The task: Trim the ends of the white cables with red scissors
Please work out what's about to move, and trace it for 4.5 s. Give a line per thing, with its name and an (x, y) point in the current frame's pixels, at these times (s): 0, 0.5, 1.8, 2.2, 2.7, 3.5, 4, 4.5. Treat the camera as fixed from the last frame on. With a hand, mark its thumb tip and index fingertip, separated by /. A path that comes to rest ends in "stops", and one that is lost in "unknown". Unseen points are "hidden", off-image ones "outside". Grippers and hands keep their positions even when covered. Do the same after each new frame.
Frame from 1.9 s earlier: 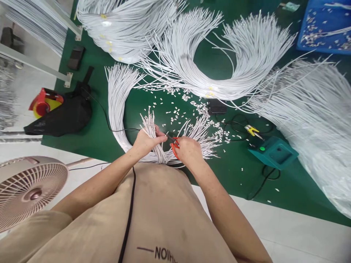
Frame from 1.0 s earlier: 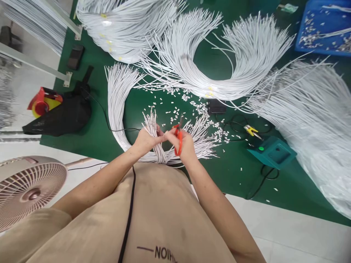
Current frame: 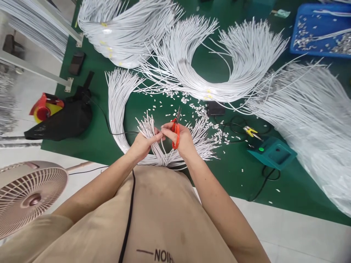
red-handled scissors: (177, 129) (172, 138) (179, 129) (180, 131) (181, 130) (179, 120) (176, 124) (173, 134)
left hand: (163, 135)/(158, 135) (163, 133)/(162, 131) (165, 136)/(164, 129) (164, 135)/(164, 129) (164, 135)/(158, 129) (157, 129)/(157, 128) (168, 130)/(166, 124) (166, 127)/(164, 124)
right hand: (164, 128)/(163, 128) (168, 138)/(171, 139) (169, 130)/(166, 130) (170, 131)/(168, 130) (171, 126)/(168, 129) (166, 119)/(167, 120) (166, 122)/(168, 124) (169, 133)/(174, 136)

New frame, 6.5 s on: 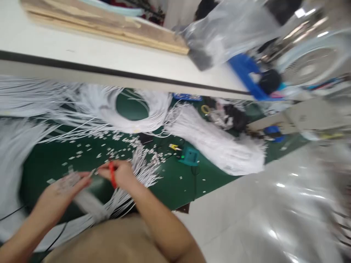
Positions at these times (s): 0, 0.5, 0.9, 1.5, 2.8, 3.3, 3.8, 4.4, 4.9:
red-handled scissors: (112, 172) (112, 164) (109, 168) (112, 165) (120, 160) (139, 160) (148, 168) (119, 188) (119, 188)
bundle of white cables: (89, 205) (88, 196) (89, 197) (88, 197) (85, 194) (107, 193) (108, 195) (104, 196) (97, 199)
left hand: (96, 178)/(98, 173) (94, 172)/(94, 171) (98, 174)/(94, 174) (95, 173)/(95, 172) (86, 170)/(85, 169) (116, 180)/(115, 180) (113, 177)/(110, 179) (110, 184)/(110, 182) (99, 182)/(98, 173)
right hand: (102, 170)/(103, 169) (96, 167)/(94, 167) (97, 169)/(96, 169) (97, 167)/(96, 167) (109, 156)/(111, 160) (131, 156)/(133, 161) (143, 165)/(143, 168) (111, 185)/(112, 186) (119, 187)/(120, 189)

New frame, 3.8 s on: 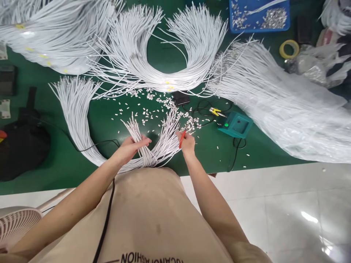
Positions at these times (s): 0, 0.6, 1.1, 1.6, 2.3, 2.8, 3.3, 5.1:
red-handled scissors: (183, 136) (155, 150) (156, 150) (146, 139) (150, 144) (151, 146) (151, 146) (193, 139)
bundle of white cables: (146, 155) (142, 156) (137, 156) (137, 157) (133, 155) (134, 156) (134, 155) (139, 158)
left hand: (149, 140)/(146, 141) (146, 146)/(147, 145) (136, 143)/(135, 134) (138, 145)/(140, 145) (137, 141)/(140, 140) (138, 143)/(138, 141) stops
right hand: (178, 132)/(177, 136) (148, 147)/(148, 148) (155, 149)/(157, 151) (136, 139)/(136, 139) (145, 144)/(150, 147) (147, 146)/(154, 148) (146, 146)/(152, 149) (190, 136)/(189, 138)

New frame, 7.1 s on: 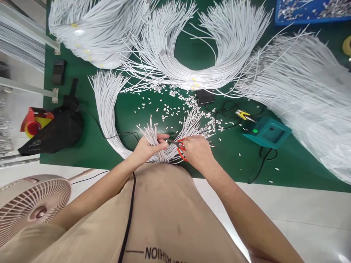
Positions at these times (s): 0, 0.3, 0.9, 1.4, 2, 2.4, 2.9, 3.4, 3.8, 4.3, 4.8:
red-handled scissors: (179, 146) (179, 146) (182, 139) (181, 129) (174, 141) (171, 143) (170, 142) (178, 140) (177, 134) (177, 134) (178, 127)
bundle of white cables: (160, 154) (160, 154) (159, 152) (158, 152) (155, 150) stops
left hand: (168, 145)/(169, 137) (168, 144)/(168, 137) (167, 142)/(166, 135) (166, 141)/(162, 134) (162, 138)/(157, 134) (163, 138)/(157, 135) (163, 139)/(157, 138) (162, 137)/(155, 138) (162, 139)/(154, 139) (162, 138)/(152, 136) (160, 136)/(157, 135)
right hand: (182, 144)/(184, 147) (184, 144)/(186, 149) (171, 136)/(171, 137) (169, 126)/(168, 131) (169, 142)/(172, 143) (169, 142)/(172, 144) (170, 142)/(173, 143) (169, 138)/(170, 139) (166, 135)/(162, 133) (166, 130)/(164, 136) (173, 126)/(171, 125)

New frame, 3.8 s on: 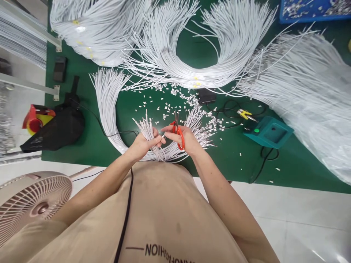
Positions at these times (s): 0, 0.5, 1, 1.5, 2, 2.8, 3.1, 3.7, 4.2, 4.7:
red-handled scissors: (178, 132) (179, 132) (179, 126) (169, 126) (170, 137) (176, 133) (174, 128) (172, 130) (172, 127) (175, 121)
left hand: (163, 137)/(156, 137) (163, 137)/(153, 135) (161, 134)/(158, 133) (161, 138)/(157, 133) (159, 133)/(159, 130) (158, 132)/(152, 132) (159, 133)/(153, 133) (160, 134)/(152, 133) (159, 134)/(151, 132) (156, 129)/(157, 126)
right hand: (167, 133)/(163, 132) (167, 128)/(166, 134) (175, 124)/(172, 123) (155, 128)/(156, 129) (165, 136)/(170, 138) (166, 131)/(167, 134) (163, 130)/(160, 130) (163, 130)/(163, 131) (162, 124)/(161, 127) (167, 116)/(165, 115)

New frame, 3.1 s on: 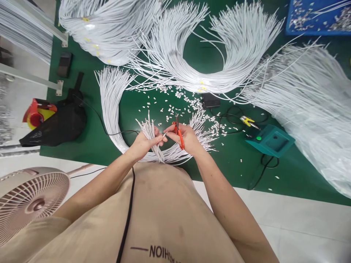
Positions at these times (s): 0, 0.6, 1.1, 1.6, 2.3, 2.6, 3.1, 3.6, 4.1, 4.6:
red-handled scissors: (179, 132) (176, 134) (178, 131) (181, 126) (173, 146) (175, 165) (159, 174) (122, 179) (146, 172) (152, 164)
bundle of white cables: (156, 150) (157, 150) (156, 150) (158, 147) (153, 170) (148, 189) (125, 186) (100, 191) (113, 186) (119, 187)
left hand: (164, 137)/(157, 135) (165, 137)/(156, 135) (164, 137)/(155, 135) (161, 133)/(162, 129) (160, 152)/(155, 152) (158, 174)/(151, 166) (129, 176)/(139, 158) (106, 180)/(117, 157) (115, 175)/(125, 155) (122, 176)/(130, 154)
right hand: (168, 134)/(165, 133) (168, 133)/(168, 135) (168, 127)/(166, 130) (174, 120)/(172, 119) (159, 147)/(159, 144) (157, 167)/(160, 168) (142, 168)/(142, 165) (104, 174)/(112, 173) (135, 169)/(136, 163) (152, 162)/(156, 163)

